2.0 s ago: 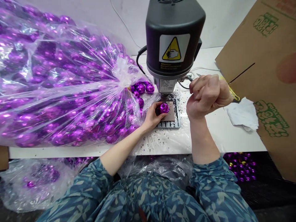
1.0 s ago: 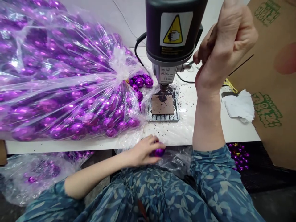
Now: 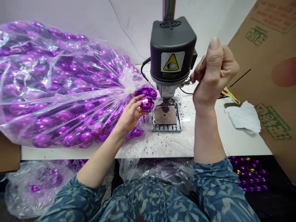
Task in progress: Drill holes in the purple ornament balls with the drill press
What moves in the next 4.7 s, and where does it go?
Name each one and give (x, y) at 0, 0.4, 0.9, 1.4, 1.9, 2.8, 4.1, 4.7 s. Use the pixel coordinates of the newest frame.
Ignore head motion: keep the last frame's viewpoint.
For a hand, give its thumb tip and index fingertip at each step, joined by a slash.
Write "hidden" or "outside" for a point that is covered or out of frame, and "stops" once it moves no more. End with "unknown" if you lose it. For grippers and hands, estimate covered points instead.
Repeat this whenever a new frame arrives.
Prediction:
drill press feed lever: (193, 79) (192, 80) (193, 80) (192, 84) (190, 87) (192, 82) stops
purple ornament ball: (147, 104) (158, 111) (165, 111) (166, 112) (166, 112) (165, 111) hidden hidden
purple ornament ball: (153, 94) (153, 94) (153, 94) (153, 94) (153, 94) (153, 94) (151, 91) (158, 122)
left hand: (142, 100)/(145, 96) (160, 111)/(155, 105) (166, 115)/(164, 106) (168, 116)/(164, 107) (168, 116)/(164, 108) (168, 116)/(163, 108) (155, 95)/(156, 93) (159, 117)/(156, 117)
right hand: (219, 38)/(204, 69) (226, 41)/(205, 69) (232, 43)/(207, 72) (221, 60)/(202, 88) (206, 83)/(201, 103) (212, 61)/(200, 87) (218, 46)/(204, 75) (217, 47)/(205, 75)

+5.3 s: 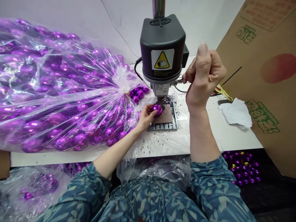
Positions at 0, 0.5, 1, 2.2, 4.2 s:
purple ornament ball: (157, 110) (162, 111) (161, 110) (159, 126) hidden
left hand: (158, 110)/(154, 106) (163, 115)/(159, 107) (163, 115)/(159, 107) (163, 132)/(160, 124) (188, 148)/(194, 157)
right hand: (210, 45)/(197, 74) (210, 48)/(197, 76) (200, 73)/(195, 96) (208, 47)/(195, 75) (176, 66)/(169, 57)

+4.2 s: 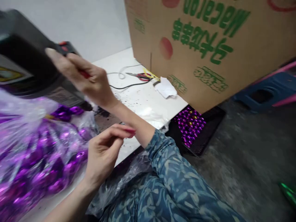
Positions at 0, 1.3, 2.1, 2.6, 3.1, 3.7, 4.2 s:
drill press feed lever: (83, 74) (76, 79) (76, 77) (70, 78) (73, 80) (86, 83) (67, 73)
purple ornament ball: hidden (59, 116) (104, 112) (110, 113) (110, 113) (110, 113) (105, 114)
left hand: (123, 135)/(128, 139) (46, 106)/(61, 108) (102, 111)/(100, 106) (114, 117)/(106, 108) (114, 117)/(106, 109) (113, 117)/(106, 109) (110, 118)/(102, 113)
right hand: (58, 64)/(39, 56) (52, 39)/(95, 72) (52, 43)/(95, 72) (47, 45)/(92, 77) (60, 59)/(101, 86) (85, 83)/(114, 96) (32, 25)/(84, 69)

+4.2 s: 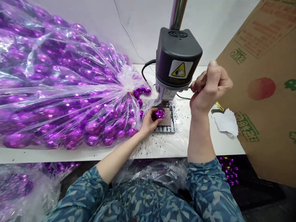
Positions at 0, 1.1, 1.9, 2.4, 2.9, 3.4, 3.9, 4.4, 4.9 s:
drill press feed lever: (192, 86) (192, 88) (193, 90) (193, 90) (193, 91) (192, 94) (189, 96) (192, 91) (192, 88)
purple ornament ball: hidden (139, 108) (154, 114) (159, 111) (161, 114) (162, 114) (162, 114) (160, 115) hidden
left hand: (162, 119)/(158, 111) (142, 109)/(143, 102) (152, 110)/(152, 107) (160, 114)/(156, 107) (163, 119)/(160, 110) (164, 119)/(160, 110) (165, 119)/(160, 110) (163, 118)/(158, 111) (148, 170)/(156, 168)
right hand: (217, 57)/(204, 88) (219, 61)/(204, 87) (218, 68)/(204, 90) (220, 71)/(202, 91) (221, 73)/(202, 91) (212, 84)/(199, 103) (201, 97)/(195, 111) (216, 69)/(202, 91) (225, 66)/(206, 86)

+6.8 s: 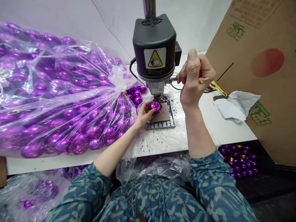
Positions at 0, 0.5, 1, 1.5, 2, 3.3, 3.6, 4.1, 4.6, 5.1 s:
drill press feed lever: (179, 78) (178, 78) (177, 82) (177, 85) (177, 76) (178, 76) (179, 77) (179, 77) (178, 80) (177, 83)
purple ornament ball: (137, 101) (137, 101) (137, 101) (137, 101) (137, 101) (153, 119) (153, 110) (157, 110) (158, 109) (159, 109)
left hand: (156, 108)/(152, 103) (160, 114)/(156, 106) (161, 114)/(156, 106) (161, 114)/(157, 106) (159, 115)/(153, 109) (155, 123)/(152, 113) (155, 110)/(153, 105) (160, 112)/(158, 105) stops
right hand: (198, 50)/(189, 75) (193, 50)/(189, 75) (191, 71)/(189, 91) (185, 87)/(185, 102) (195, 42)/(189, 72) (194, 44)/(188, 70) (195, 45)/(189, 72) (197, 47)/(190, 72) (193, 59)/(189, 83) (187, 80)/(188, 97)

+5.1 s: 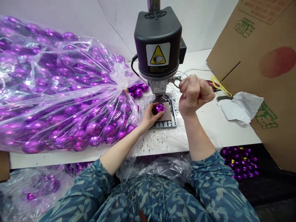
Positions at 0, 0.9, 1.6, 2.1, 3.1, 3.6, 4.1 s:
drill press feed lever: (181, 82) (182, 75) (181, 74) (182, 74) (183, 76) (182, 78) (181, 83)
purple ornament ball: (160, 108) (158, 137) hidden hidden hidden hidden hidden
purple ornament ball: (138, 93) (138, 93) (136, 92) (148, 109) (160, 108) stops
left hand: (163, 112)/(158, 104) (164, 143)/(160, 135) (142, 97)/(146, 92) (146, 107)/(147, 101) (160, 113)/(157, 103) (163, 113)/(157, 105) (163, 113)/(157, 105)
right hand: (192, 80)/(191, 98) (205, 30)/(197, 65) (207, 34)/(195, 66) (208, 39)/(192, 68) (216, 42)/(195, 72) (207, 50)/(195, 76) (191, 84)/(190, 100)

